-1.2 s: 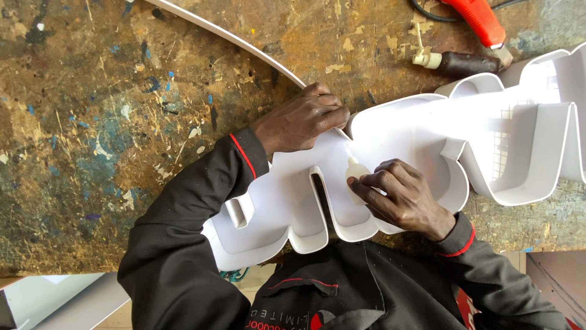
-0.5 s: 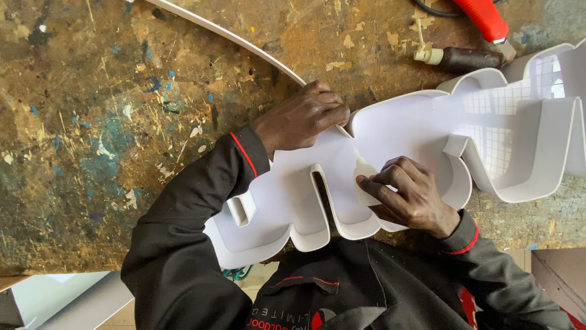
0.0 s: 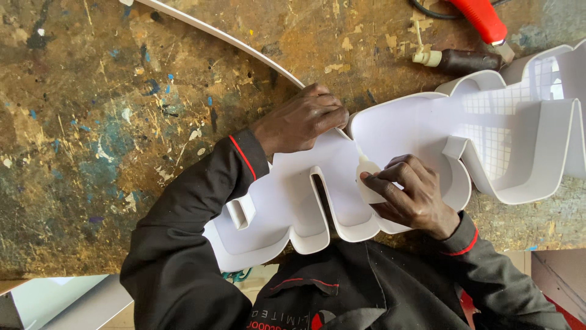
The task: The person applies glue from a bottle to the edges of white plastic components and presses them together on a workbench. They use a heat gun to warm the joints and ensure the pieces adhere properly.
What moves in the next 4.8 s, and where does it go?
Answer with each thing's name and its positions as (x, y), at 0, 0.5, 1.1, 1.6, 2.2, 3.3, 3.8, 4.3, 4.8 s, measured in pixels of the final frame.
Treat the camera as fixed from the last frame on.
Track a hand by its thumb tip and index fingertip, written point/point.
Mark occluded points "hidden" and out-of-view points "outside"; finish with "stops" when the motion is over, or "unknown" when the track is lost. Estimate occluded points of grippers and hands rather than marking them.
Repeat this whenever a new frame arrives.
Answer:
small translucent white glue bottle: (370, 181) (402, 176) (380, 56) (356, 35) stops
dark brown spray bottle with cream nozzle: (460, 60) (460, 60) hidden hidden (449, 127) (399, 171) (395, 170) (393, 167) (402, 163)
left hand: (330, 115)/(340, 127) (325, 113)/(342, 124) (321, 114)/(335, 124) (322, 111)/(334, 124) (317, 119)/(335, 125) (335, 122)/(335, 125) stops
right hand: (370, 183)/(367, 178) (390, 180)/(406, 165) (370, 68)/(374, 46) (416, 57)/(423, 24) (419, 131)/(399, 111) (367, 170)/(392, 166) (362, 170)/(385, 166) (360, 166)/(383, 161) (373, 164)/(394, 158)

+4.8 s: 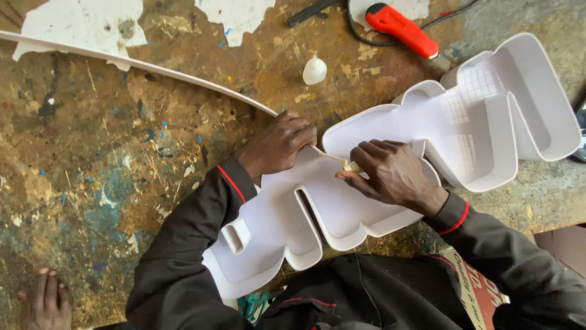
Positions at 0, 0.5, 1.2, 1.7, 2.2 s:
dark brown spray bottle with cream nozzle: (368, 170) (412, 114) (394, 96) (399, 68) (398, 67)
right hand: (341, 173)/(360, 167) (382, 114)/(394, 105) (376, 100)/(374, 84) (383, 76)/(383, 55) (384, 77)/(381, 58)

